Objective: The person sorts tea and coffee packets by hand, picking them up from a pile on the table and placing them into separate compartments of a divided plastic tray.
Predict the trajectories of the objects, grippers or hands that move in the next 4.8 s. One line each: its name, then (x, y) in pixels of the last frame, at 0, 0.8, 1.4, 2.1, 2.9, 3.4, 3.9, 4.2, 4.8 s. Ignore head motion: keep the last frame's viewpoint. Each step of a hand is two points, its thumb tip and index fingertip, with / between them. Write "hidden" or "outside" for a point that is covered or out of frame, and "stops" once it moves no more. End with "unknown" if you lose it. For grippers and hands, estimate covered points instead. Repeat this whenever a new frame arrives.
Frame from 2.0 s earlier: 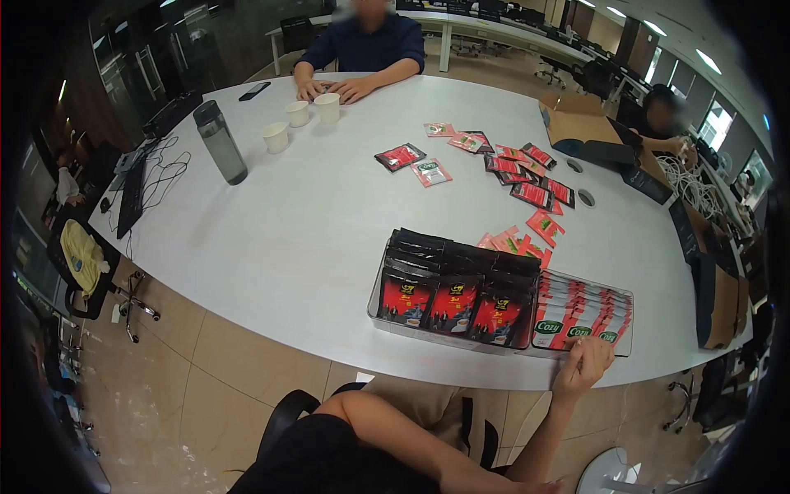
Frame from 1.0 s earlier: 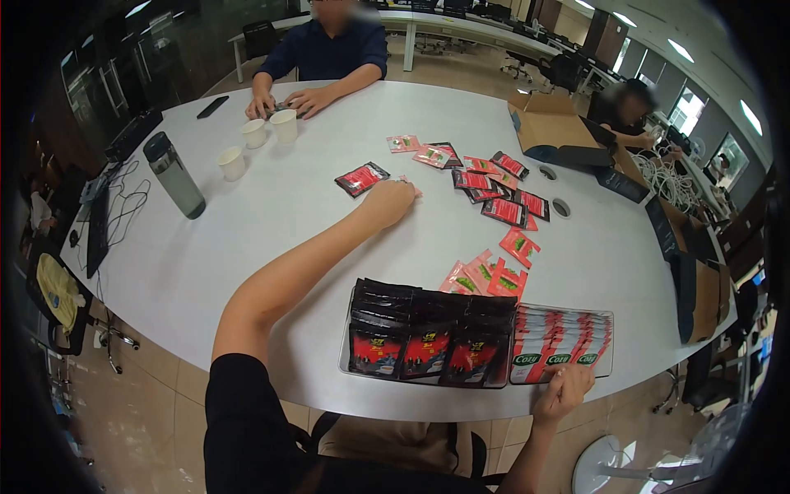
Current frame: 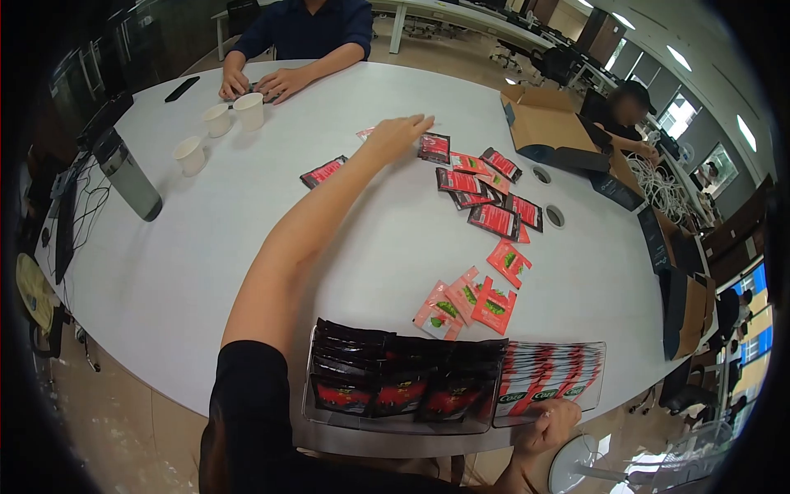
pink Cozy tea packet: hidden hidden (221, 339) (249, 406) (546, 415) (565, 402) (534, 415) (518, 413) (518, 413)
pink Cozy tea packet: hidden hidden hidden hidden (475, 483) (468, 472) (469, 460) (470, 457) (477, 457)
pink Cozy tea packet: (368, 133) (395, 132) hidden hidden hidden hidden hidden hidden hidden
left hand: (413, 137)/(427, 124) (384, 143)/(390, 135) (214, 359)/(219, 340) (242, 420)/(214, 392) (427, 453)/(448, 445) (428, 448)/(452, 443) (442, 443)/(449, 430) stops

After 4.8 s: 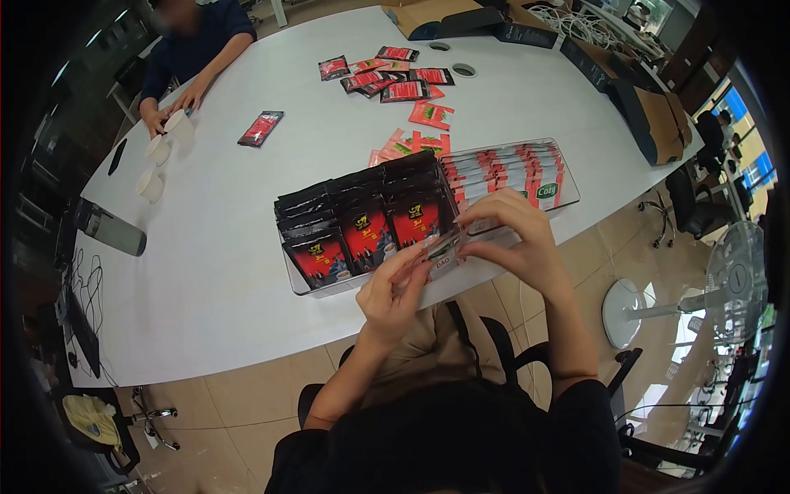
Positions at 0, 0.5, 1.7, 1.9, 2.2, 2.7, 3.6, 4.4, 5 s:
pink Cozy tea packet: (444, 248) (529, 198) (517, 198) stops
pink Cozy tea packet: hidden (450, 266) (487, 244) (559, 183) (547, 192) stops
red Cozy tea packet: (431, 144) (431, 144) (431, 144) (431, 144) (431, 144) (431, 144) (431, 144) (440, 121) (439, 119)
left hand: (426, 266)/(412, 244) (438, 285)/(451, 270) (446, 289)/(458, 278) (443, 280)/(459, 265) (446, 278)/(457, 263) (447, 276)/(460, 263) (409, 234)/(421, 215) (442, 126)/(440, 106) (437, 121)/(424, 82)
right hand: (468, 232)/(466, 221) (551, 190)/(549, 180) (508, 234)/(504, 203) (584, 182)/(577, 169) (562, 183)/(557, 169) (519, 233)/(527, 216) (478, 230)/(486, 212) (489, 231)/(488, 216) (491, 231)/(488, 217)

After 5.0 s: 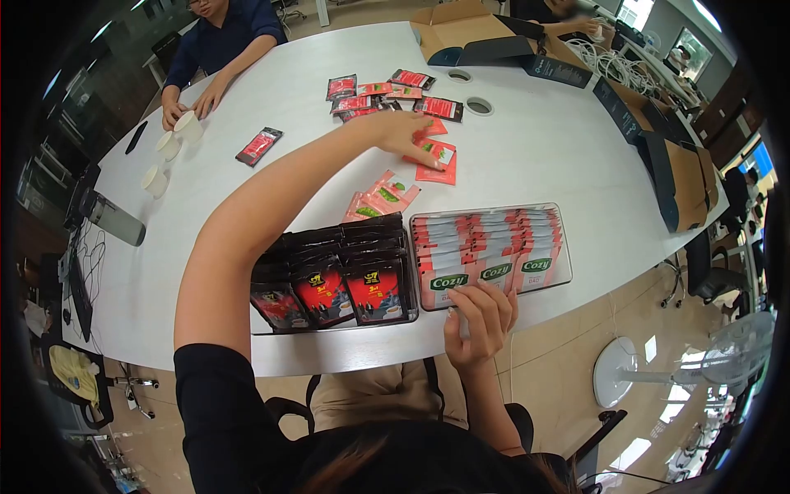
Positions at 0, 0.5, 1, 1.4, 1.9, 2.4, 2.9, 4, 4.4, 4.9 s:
red Cozy tea packet: (436, 163) (443, 141) (349, 111) (245, 270) (286, 318) (267, 330) (267, 332) (271, 346) (275, 343) (278, 352)
red Cozy tea packet: hidden (443, 135) (353, 102) (257, 251) (298, 303) (286, 304) (290, 307) (302, 320) (310, 312) (482, 273)
red Cozy tea packet: (434, 126) (441, 127) (359, 103) (259, 248) (305, 310) (488, 263) (449, 290) stops
left hand: (432, 166)/(428, 117) (431, 155)/(436, 137) (344, 107)/(338, 129) (232, 296)/(216, 260) (284, 337)/(269, 319) (267, 336)/(253, 320) (267, 337)/(256, 321) (286, 341)/(262, 328) (293, 339)/(268, 326) (287, 349)/(278, 338)
right hand: (453, 309)/(453, 293) (454, 310)/(453, 295) (458, 310)/(454, 298) (391, 341)/(393, 333) (292, 344)/(295, 307) (504, 285)/(501, 271) (471, 294)/(479, 277) (427, 339)/(438, 308) (391, 326)/(394, 303) (507, 295)/(493, 280)

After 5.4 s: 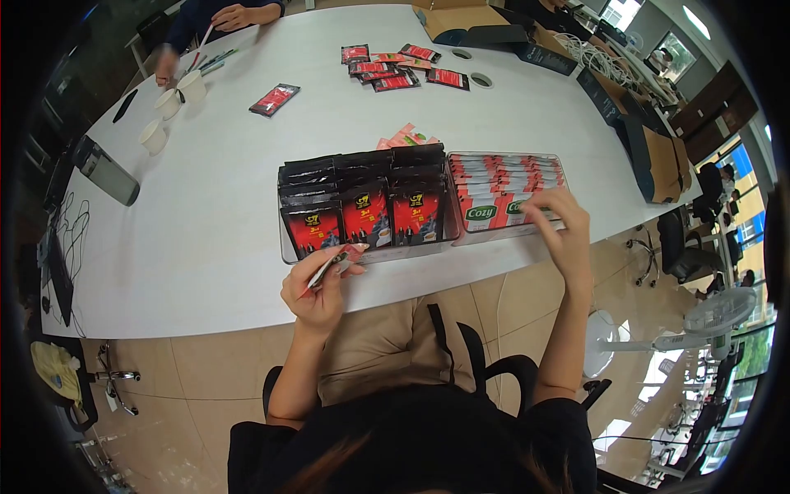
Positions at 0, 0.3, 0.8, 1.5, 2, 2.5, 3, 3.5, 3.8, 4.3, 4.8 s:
red Cozy tea packet: (328, 268) (330, 267) (359, 252) (549, 202) (548, 209) (548, 201) stops
bunch of pink tea packets: (406, 137) (406, 137) (406, 137) (406, 137) (406, 137) (406, 137) (406, 137) (406, 137) (406, 137) (422, 143) (416, 122)
left hand: (332, 262)/(330, 246) (332, 265)/(328, 247) (358, 260)/(344, 242) (345, 259)/(350, 242) (387, 482)/outside (417, 353)/(433, 356) (385, 265)/(387, 248) (375, 271)/(381, 255) (332, 109)/(339, 101) (406, 161)/(431, 133) (400, 128)/(423, 117)
right hand: (524, 216)/(527, 205) (493, 239)/(504, 230) (493, 230)/(504, 223) (571, 212)/(568, 196) (551, 217)/(549, 211) (513, 231)/(529, 223) (451, 242)/(478, 233) (450, 255)/(472, 246) (451, 255)/(472, 245) (464, 248)/(474, 244) (464, 248)/(472, 241)

